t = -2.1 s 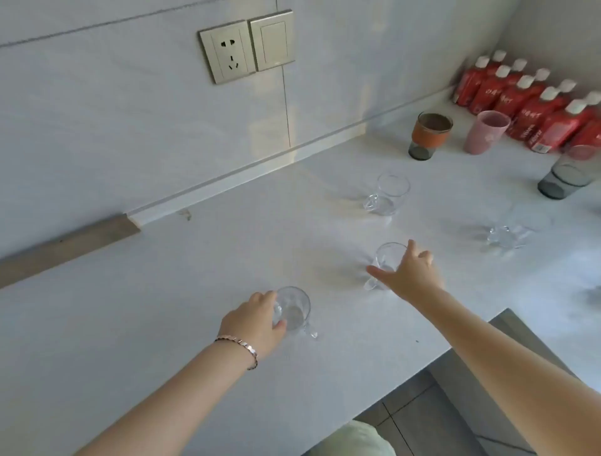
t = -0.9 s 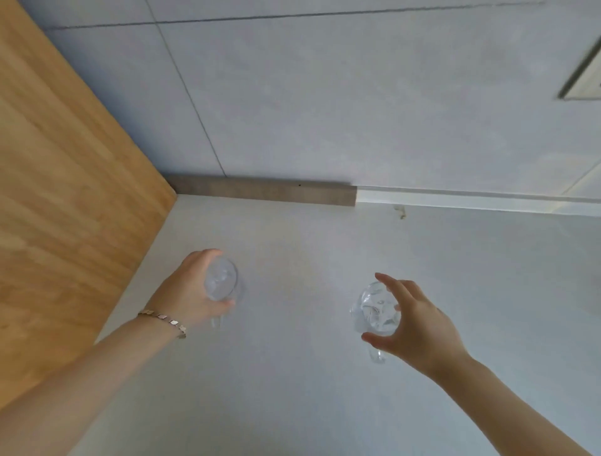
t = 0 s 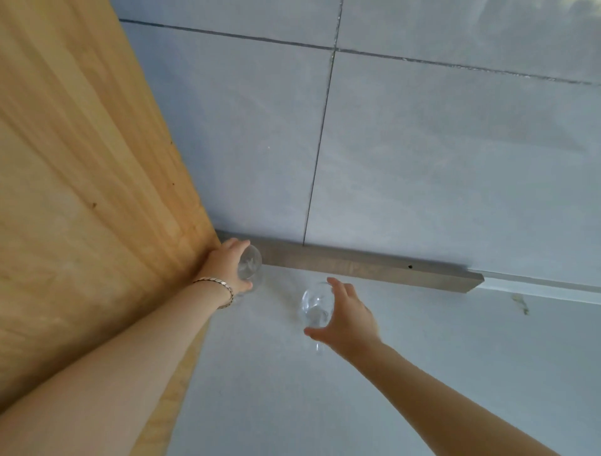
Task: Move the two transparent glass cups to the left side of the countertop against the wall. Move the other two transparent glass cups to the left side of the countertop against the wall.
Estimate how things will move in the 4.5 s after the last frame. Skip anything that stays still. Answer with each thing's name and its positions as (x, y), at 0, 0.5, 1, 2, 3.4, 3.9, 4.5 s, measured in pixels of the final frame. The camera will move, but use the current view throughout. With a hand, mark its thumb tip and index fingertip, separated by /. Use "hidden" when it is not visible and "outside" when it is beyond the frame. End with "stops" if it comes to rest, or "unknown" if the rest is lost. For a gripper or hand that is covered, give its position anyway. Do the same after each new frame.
clear glass cup with handle: (248, 264) (249, 267) (237, 270) stops
clear glass cup with handle: (318, 306) (287, 273) stops
clear glass cup with handle: outside outside outside outside outside (371, 318) (349, 279)
clear glass cup with handle: hidden hidden hidden outside outside outside (428, 329)
left hand: (251, 283)/(247, 239) (251, 286)/(245, 239) (392, 360)/(380, 352) outside outside (386, 344)/(349, 288) (362, 293)/(334, 258)
right hand: (303, 329)/(326, 274) (278, 305)/(308, 256) outside/(514, 423) outside outside outside/(500, 370) (398, 345)/(407, 293)

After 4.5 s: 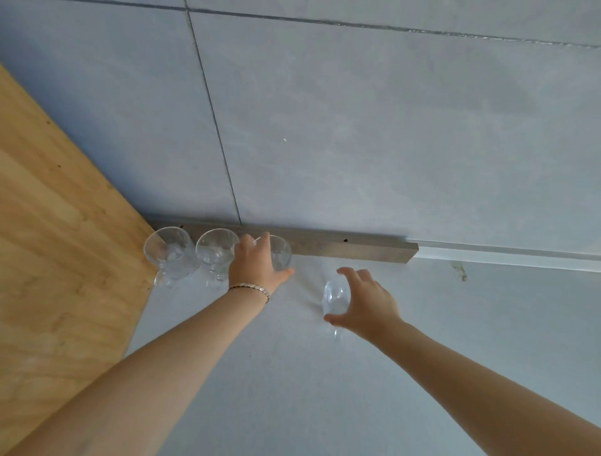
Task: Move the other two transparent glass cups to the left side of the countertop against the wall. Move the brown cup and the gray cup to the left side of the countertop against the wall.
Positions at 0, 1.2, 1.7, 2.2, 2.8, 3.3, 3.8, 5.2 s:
clear glass cup with handle: (337, 297) (322, 262) stops
brown cup with orange band: outside outside outside outside outside outside outside (293, 431)
smoky gray glass cup: outside outside outside outside outside outside outside (415, 340)
left hand: (292, 269)/(266, 235) (434, 344)/(437, 347) outside outside outside outside outside outside/(301, 386)
right hand: (322, 316)/(336, 266) (549, 410)/(538, 385) outside outside outside outside outside (424, 379)/(424, 304)

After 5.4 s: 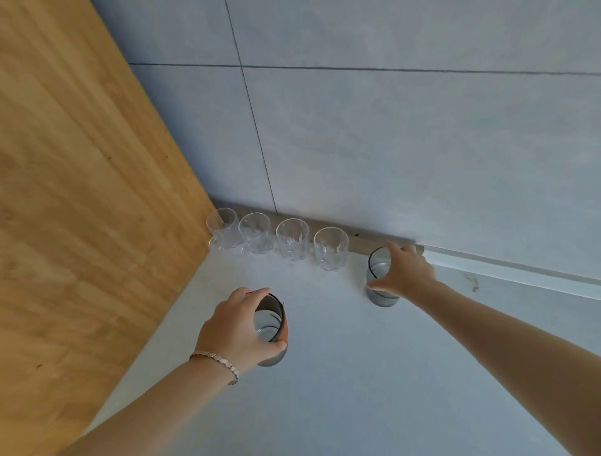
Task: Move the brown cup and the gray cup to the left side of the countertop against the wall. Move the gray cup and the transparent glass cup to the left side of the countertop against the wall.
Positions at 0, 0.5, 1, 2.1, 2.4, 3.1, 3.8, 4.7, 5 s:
brown cup with orange band: (270, 329) (239, 317) (209, 267) hidden hidden hidden hidden hidden (197, 267)
smoky gray glass cup: (383, 276) (376, 255) stops
left hand: (288, 337)/(272, 284) (249, 325)/(238, 277) (206, 278)/(204, 237) outside unknown
right hand: (366, 286)/(384, 246) (361, 281)/(400, 252) (320, 352)/(331, 340) outside unknown

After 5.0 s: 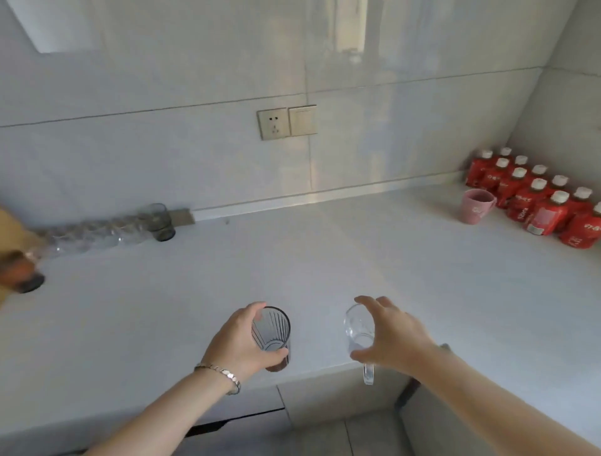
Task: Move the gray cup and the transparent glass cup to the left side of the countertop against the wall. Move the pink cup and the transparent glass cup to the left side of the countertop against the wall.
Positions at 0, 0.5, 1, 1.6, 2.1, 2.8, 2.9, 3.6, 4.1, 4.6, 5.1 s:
ribbed gray glass cup: (272, 337) (16, 368) (13, 298) (60, 257) (57, 260) (52, 263) stops
wide clear glass mug: (362, 329) (145, 321) (102, 287) (103, 270) (90, 255) stops
pink mug: (476, 206) (476, 206) (476, 206) (476, 206) (476, 206) (476, 206) (476, 206) (476, 206) (476, 206) (480, 203) (526, 233)
left hand: (288, 349)/(269, 301) (15, 372)/outside (15, 295)/outside (60, 257)/(52, 241) (54, 263)/(56, 241) (95, 255)/(101, 253) (128, 254)/(138, 255) (357, 277)/(357, 281) (445, 229)/(443, 228) (490, 212)/(474, 194) (528, 250)/(533, 229)
right hand: (348, 350)/(351, 292) (114, 346)/(133, 294) (77, 303)/(93, 266) (79, 276)/(101, 249) (70, 262)/(89, 238) (136, 276)/(148, 275) (166, 280)/(180, 278) (497, 377)/(510, 369) (546, 297)/(550, 297) (557, 287)/(560, 289) outside

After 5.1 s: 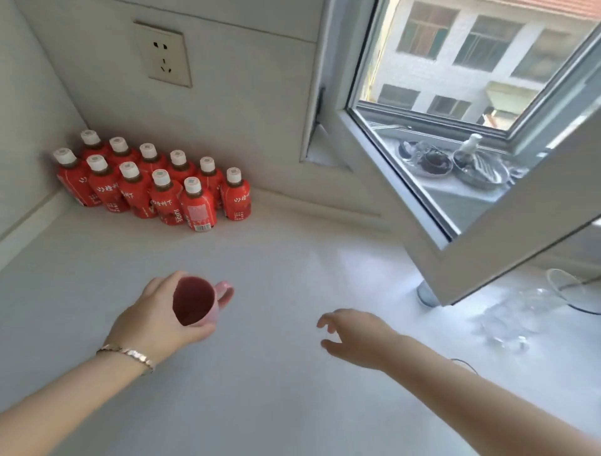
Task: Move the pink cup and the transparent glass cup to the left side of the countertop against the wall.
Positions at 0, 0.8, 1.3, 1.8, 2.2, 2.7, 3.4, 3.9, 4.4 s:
pink mug: (197, 302) outside hidden hidden hidden hidden hidden hidden hidden
clear glass with red lettering: (463, 368) (439, 395) outside hidden hidden hidden hidden hidden hidden
left hand: (217, 330)/(199, 289) outside unknown
right hand: (321, 335)/(315, 317) (448, 415)/(425, 363) outside unknown

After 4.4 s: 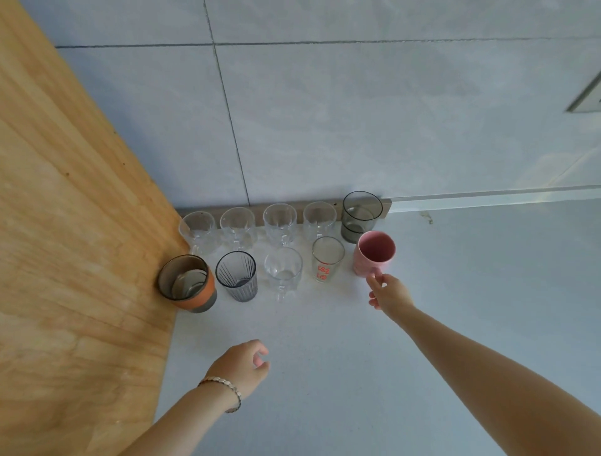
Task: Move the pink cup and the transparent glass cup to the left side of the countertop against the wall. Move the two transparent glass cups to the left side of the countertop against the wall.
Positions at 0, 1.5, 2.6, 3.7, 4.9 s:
jar-shaped clear glass mug: outside outside outside outside (181, 361)
clear glass cup with handle: hidden hidden hidden outside (328, 374)
left hand: (267, 357)/(267, 347) outside unknown

